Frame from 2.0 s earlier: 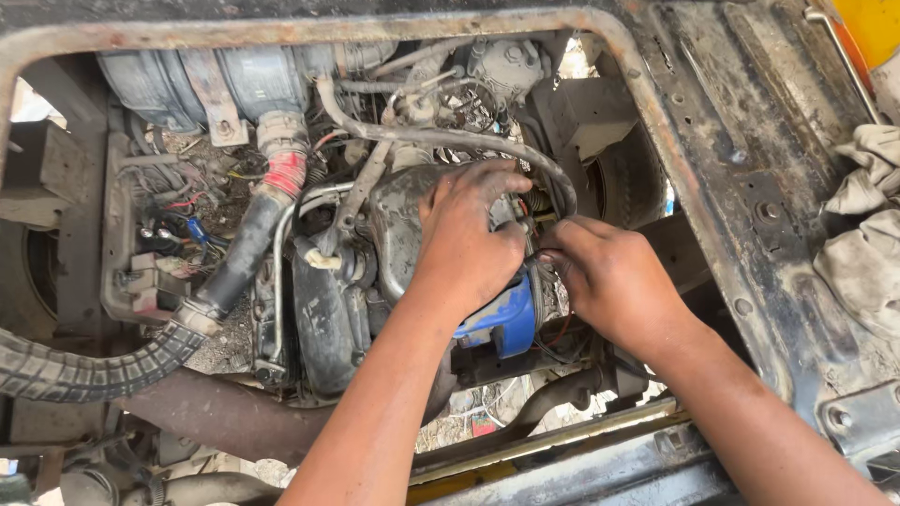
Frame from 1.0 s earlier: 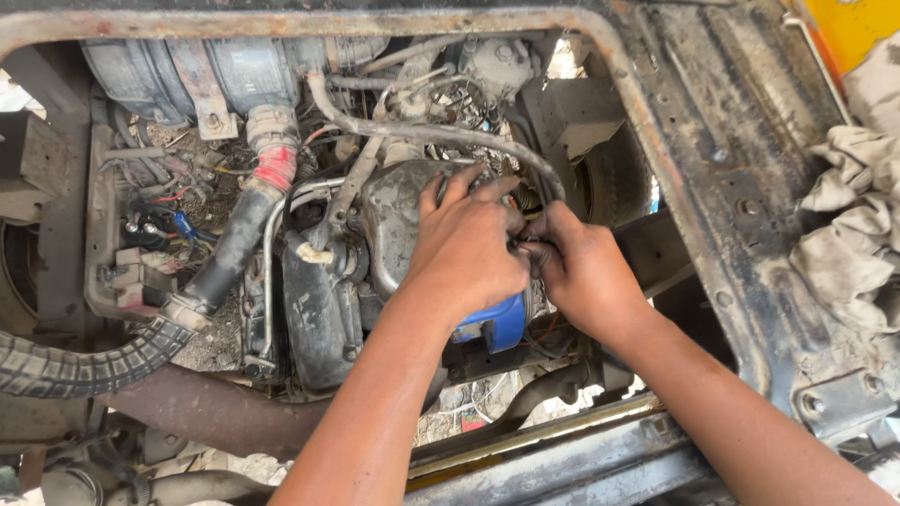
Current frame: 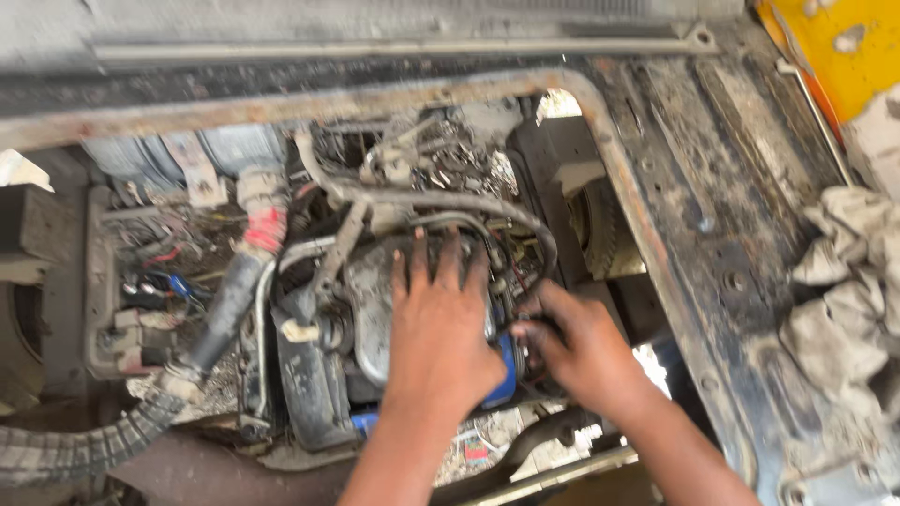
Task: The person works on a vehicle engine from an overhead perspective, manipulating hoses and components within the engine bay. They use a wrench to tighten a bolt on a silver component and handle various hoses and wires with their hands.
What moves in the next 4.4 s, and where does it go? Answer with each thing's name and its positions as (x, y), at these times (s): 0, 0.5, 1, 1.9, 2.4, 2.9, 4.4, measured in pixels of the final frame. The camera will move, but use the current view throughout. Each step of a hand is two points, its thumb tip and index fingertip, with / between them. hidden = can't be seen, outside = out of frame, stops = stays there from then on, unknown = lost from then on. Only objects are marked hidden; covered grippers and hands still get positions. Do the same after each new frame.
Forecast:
small metal socket: (517, 320) (506, 322) (500, 321) (508, 322) (498, 329) (514, 323) (484, 236)
left hand: (496, 336)/(474, 245) (499, 336)/(478, 246) (447, 267)/(401, 221) (501, 314)/(415, 227) (497, 306)/(418, 229) (494, 303)/(416, 230) (457, 264)/(419, 234)
right hand: (521, 329)/(526, 318) (515, 334)/(506, 315) (509, 340)/(508, 319) (518, 336)/(513, 313) (511, 346)/(517, 337) (504, 339)/(516, 311) (472, 252)/(472, 220)

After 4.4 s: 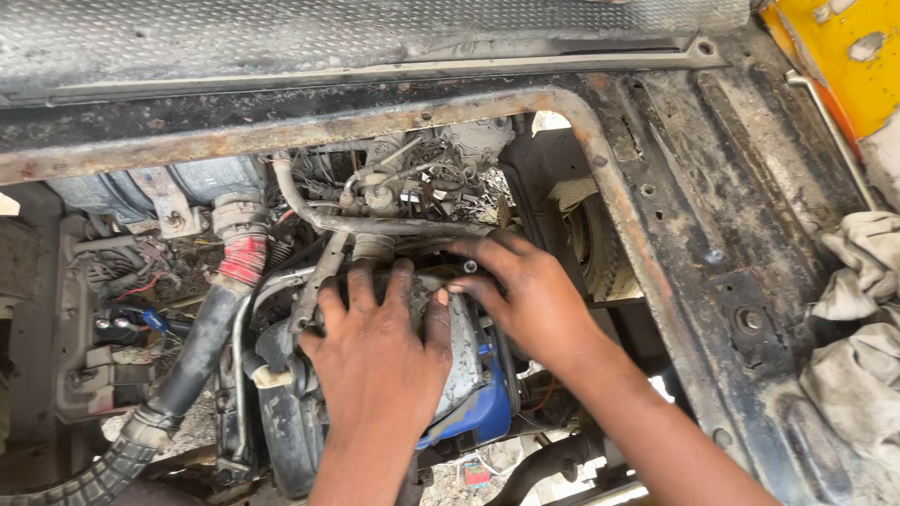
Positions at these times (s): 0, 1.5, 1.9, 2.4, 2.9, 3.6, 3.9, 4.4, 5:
left hand: (439, 300)/(399, 264) (441, 300)/(398, 258) (402, 274)/(382, 258) (392, 275)/(383, 266) (392, 271)/(378, 265) (434, 305)/(440, 282) (451, 285)/(432, 269) (460, 271)/(445, 270) (434, 239)/(428, 245)
right hand: (456, 285)/(456, 249) (465, 272)/(487, 263) (452, 272)/(478, 254) (458, 274)/(478, 256) (460, 289)/(453, 270) (460, 289)/(450, 255) (471, 280)/(461, 253) (477, 284)/(463, 272) (458, 283)/(473, 263)

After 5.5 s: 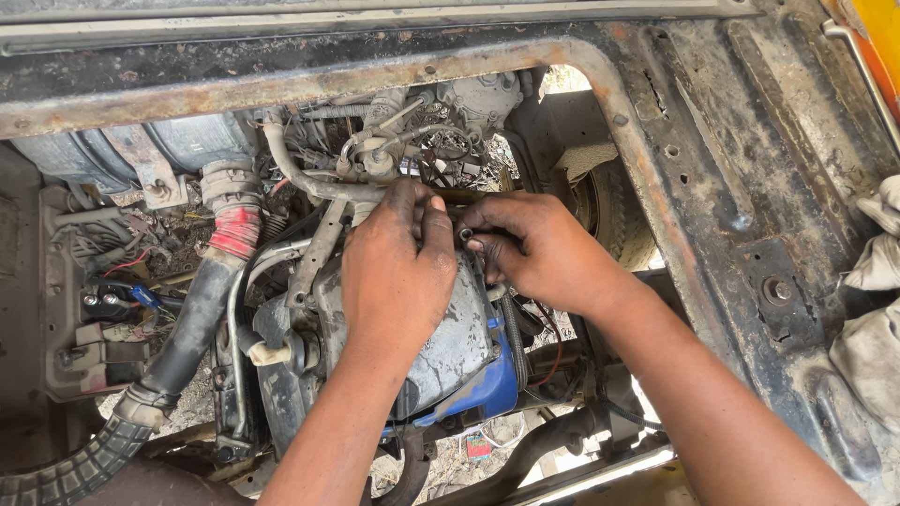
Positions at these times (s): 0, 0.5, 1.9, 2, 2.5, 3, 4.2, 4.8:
right hand: (480, 249)/(466, 233) (479, 238)/(470, 218) (473, 245)/(491, 228) (472, 240)/(494, 229) (468, 232)/(498, 239) (476, 261)/(464, 240) (465, 243)/(470, 238) (466, 246)/(490, 229)

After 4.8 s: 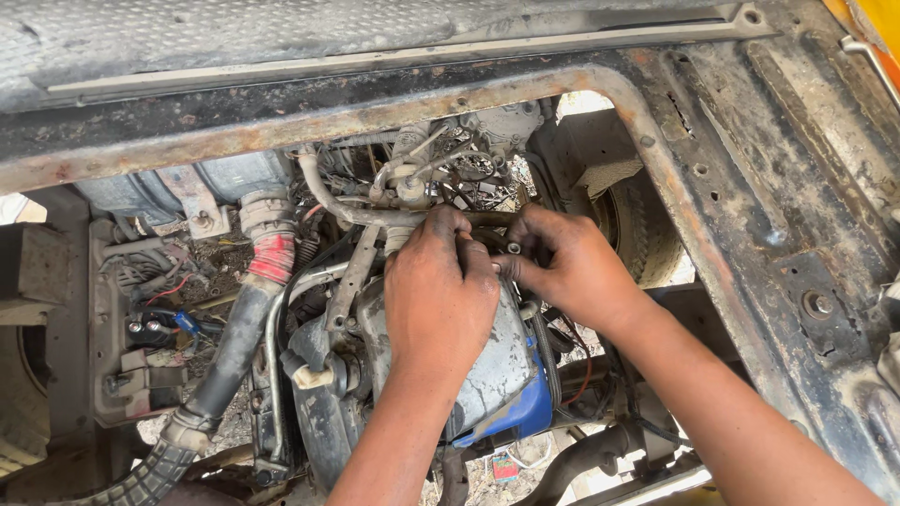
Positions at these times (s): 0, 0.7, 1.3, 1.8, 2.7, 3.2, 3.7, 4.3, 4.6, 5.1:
left hand: (468, 242)/(464, 230) (470, 245)/(464, 235) (469, 247)/(467, 237) (471, 249)/(467, 239) (493, 260)/(492, 262) (466, 246)/(465, 230) (471, 249)/(471, 234) (474, 261)/(482, 266) stops
right hand: (501, 266)/(523, 249) (505, 269)/(518, 256) (519, 274)/(511, 259) (507, 271)/(511, 258) (518, 278)/(506, 245) (522, 268)/(525, 253) (503, 259)/(524, 251) (521, 266)/(509, 253) (518, 263)/(515, 244) (510, 267)/(496, 243)

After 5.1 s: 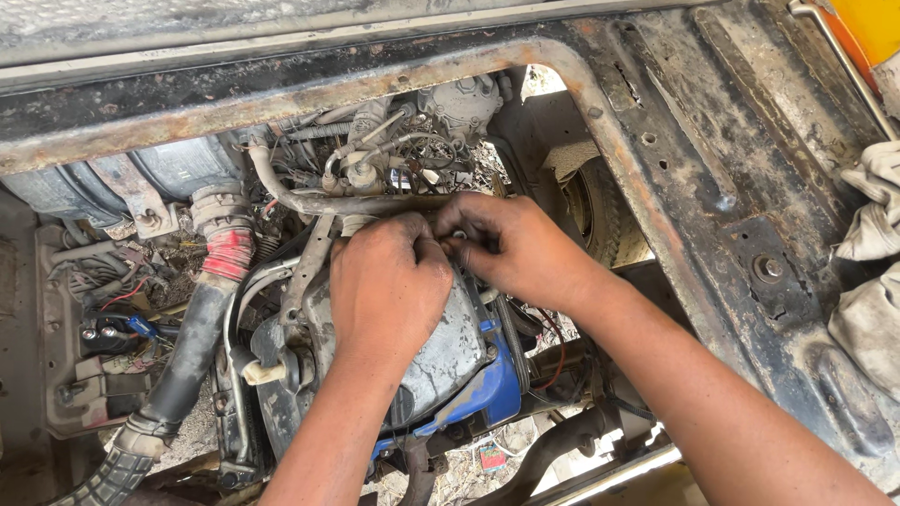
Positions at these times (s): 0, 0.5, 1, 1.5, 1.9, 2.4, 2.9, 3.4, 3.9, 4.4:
small metal socket: (458, 235) (460, 235) (456, 235) (525, 289) (515, 323) (487, 351) (499, 344) (494, 342) (502, 340) (510, 336)
left hand: (423, 246)/(430, 247) (424, 243)/(432, 246) (422, 244)/(428, 247) (426, 234)/(429, 236) (426, 240)/(426, 240) (430, 247)/(427, 243) (457, 319)/(470, 314) (493, 372)/(493, 335) (499, 367)/(501, 328) (502, 367)/(501, 337)
right hand: (460, 253)/(445, 230) (473, 254)/(461, 233) (465, 255)/(462, 233) (514, 307)/(523, 300) (510, 341)/(517, 324) (493, 370)/(504, 350) (497, 372)/(509, 341) (514, 352)/(513, 332) (667, 191)/(674, 158) (838, 105)/(863, 99)

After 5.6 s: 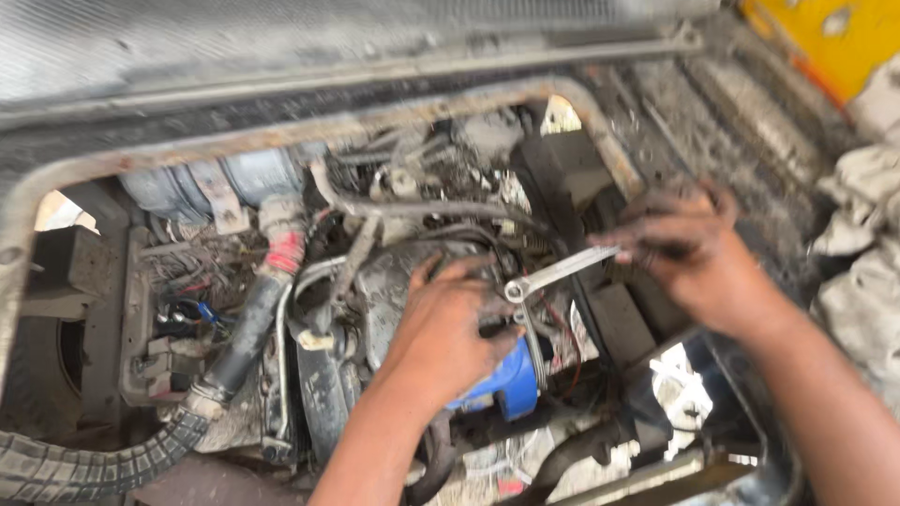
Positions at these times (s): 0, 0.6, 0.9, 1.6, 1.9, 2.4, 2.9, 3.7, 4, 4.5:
silver double-ended ring wrench: (619, 246) (611, 261) (614, 263) (679, 230) (615, 254) (596, 270) (636, 268) (602, 256) (604, 259) (606, 266)
right hand: (621, 266)/(598, 248) (646, 269)/(598, 264) (643, 273)/(604, 268) (652, 231)/(636, 221) (615, 279)/(586, 233) (601, 267)/(578, 255) (626, 290)/(593, 265) (622, 280)/(564, 272) (622, 284)/(563, 272) (616, 293)/(561, 276)

